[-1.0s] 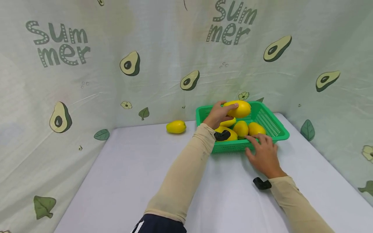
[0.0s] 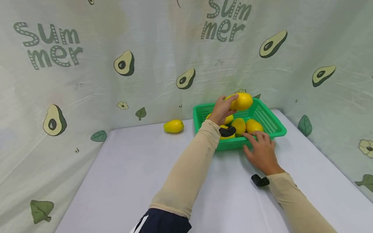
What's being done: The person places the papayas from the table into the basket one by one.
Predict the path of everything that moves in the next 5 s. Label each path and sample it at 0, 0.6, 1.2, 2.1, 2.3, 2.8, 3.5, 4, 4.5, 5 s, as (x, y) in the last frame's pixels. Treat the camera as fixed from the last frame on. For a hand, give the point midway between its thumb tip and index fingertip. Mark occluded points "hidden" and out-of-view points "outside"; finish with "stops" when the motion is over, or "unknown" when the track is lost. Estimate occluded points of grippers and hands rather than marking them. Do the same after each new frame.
yellow papaya: (239, 102) (243, 116) stops
left hand: (235, 95) (222, 96) (184, 108) (165, 120) (164, 121) (167, 124) (169, 124) (170, 123) (172, 122) (174, 124)

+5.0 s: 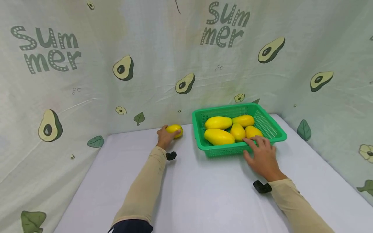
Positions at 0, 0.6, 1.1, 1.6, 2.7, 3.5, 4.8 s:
yellow papaya: (174, 131) (173, 131) (170, 130) (168, 130) (167, 126) (168, 126) (173, 123)
left hand: (173, 129) (172, 129) (169, 129) (166, 128) (165, 123) (165, 122) (172, 119)

